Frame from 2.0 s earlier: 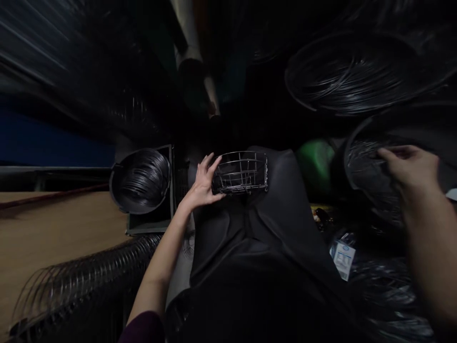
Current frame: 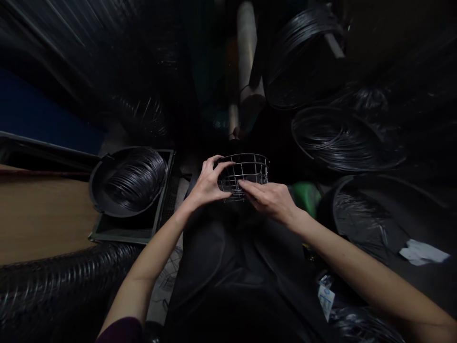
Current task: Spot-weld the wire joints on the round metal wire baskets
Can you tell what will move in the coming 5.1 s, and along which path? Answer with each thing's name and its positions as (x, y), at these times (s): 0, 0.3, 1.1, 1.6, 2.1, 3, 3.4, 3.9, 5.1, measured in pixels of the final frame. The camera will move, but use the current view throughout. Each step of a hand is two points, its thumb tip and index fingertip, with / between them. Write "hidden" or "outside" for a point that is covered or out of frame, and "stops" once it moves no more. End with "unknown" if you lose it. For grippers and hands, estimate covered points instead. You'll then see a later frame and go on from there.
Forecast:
round wire basket: (242, 177) (243, 167) (240, 159) (237, 159) (236, 151) (228, 150) (238, 172) (242, 168) (233, 156)
short wire piece: hidden hidden hidden hidden hidden hidden (250, 186) (240, 165) hidden
left hand: (230, 192)/(234, 165) (230, 184)/(231, 154) (228, 171)/(230, 142) (230, 167)/(226, 136) (230, 157)/(221, 116) (217, 160)/(194, 135) (232, 187)/(231, 157) (237, 179)/(234, 155) (232, 158)/(227, 134)
right hand: (246, 191)/(239, 182) (250, 179)/(238, 174) (248, 165)/(238, 162) (244, 162)/(237, 158) (248, 149)/(250, 146) (284, 219)/(280, 224) (255, 194)/(251, 190) (251, 177)/(240, 167) (251, 154)/(251, 151)

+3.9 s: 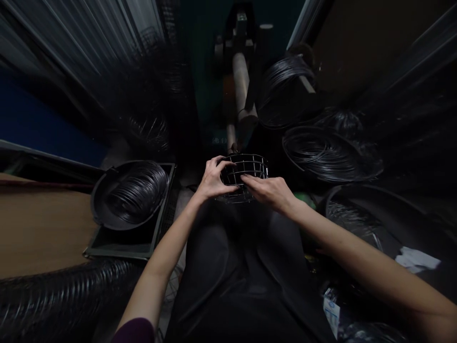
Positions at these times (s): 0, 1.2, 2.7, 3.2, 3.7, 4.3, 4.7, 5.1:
round wire basket: (241, 178) (233, 168) (230, 149) (231, 149) (235, 163) (240, 181) (239, 179) (238, 178)
left hand: (237, 188)/(234, 166) (232, 169)/(227, 149) (218, 172)/(201, 142) (218, 173)/(204, 142) (220, 177)/(198, 148) (235, 195)/(237, 174) (231, 191)/(230, 168) (233, 189)/(232, 165)
right hand: (249, 185)/(240, 177) (249, 165)/(249, 163) (341, 225)/(341, 226) (341, 230)/(346, 231) unknown

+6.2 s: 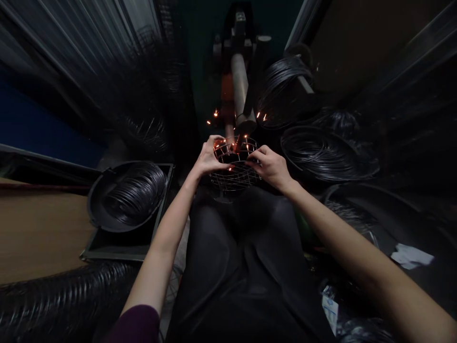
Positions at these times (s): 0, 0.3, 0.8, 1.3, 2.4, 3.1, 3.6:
round wire basket: (235, 164) (233, 158) (231, 156) (228, 176) (236, 173) (235, 173) (233, 167)
left hand: (232, 168)/(224, 141) (232, 159)/(222, 130) (217, 177)/(201, 149) (214, 189)/(201, 161) (225, 184)/(230, 161) (225, 178)/(227, 156) (223, 168)/(225, 147)
right hand: (247, 162)/(248, 159) (243, 153)/(246, 151) (289, 200)/(287, 211) (275, 209)/(271, 195) (247, 179)/(239, 175) (244, 173)/(239, 168) (245, 160)/(245, 159)

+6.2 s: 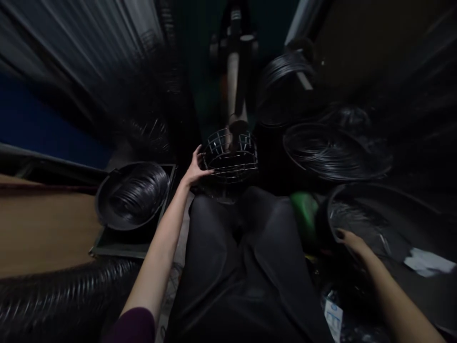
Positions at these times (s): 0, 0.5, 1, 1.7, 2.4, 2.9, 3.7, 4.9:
round wire basket: (230, 156) (237, 181) (245, 196) (245, 189) (238, 185) (236, 173) (232, 168) (227, 164)
left hand: (215, 173)/(201, 146) (225, 198)/(213, 167) (232, 215)/(234, 183) (230, 203)/(233, 178) (225, 199)/(229, 175) (226, 184)/(228, 161) (226, 174)/(226, 151) (214, 178)/(200, 155)

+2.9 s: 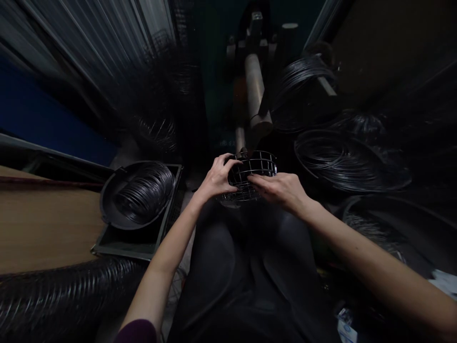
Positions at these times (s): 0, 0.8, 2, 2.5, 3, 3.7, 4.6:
round wire basket: (248, 177) (244, 172) (238, 168) (243, 183) (248, 187) (250, 179) (243, 172)
left hand: (237, 189)/(241, 164) (237, 178)/(238, 154) (223, 182)/(210, 156) (232, 196)/(234, 173) (236, 196)/(239, 175) (239, 188)/(241, 164) (238, 175)/(234, 149)
right hand: (256, 182)/(247, 178) (259, 169)/(258, 166) (294, 247)/(287, 246) (274, 217)/(271, 209) (257, 197)/(249, 189) (258, 184)/(249, 178) (258, 170)/(257, 167)

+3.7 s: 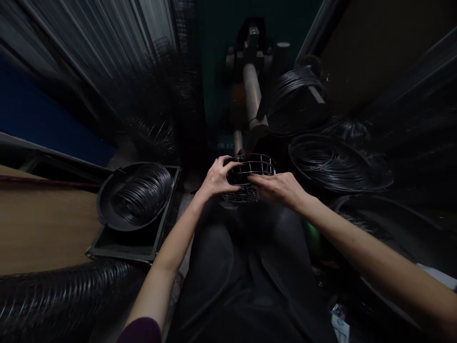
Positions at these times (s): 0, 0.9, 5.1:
left hand: (238, 187)/(240, 165) (237, 174)/(233, 150) (197, 224)/(201, 217)
right hand: (256, 183)/(247, 178) (256, 170)/(255, 168) (294, 218)/(292, 213)

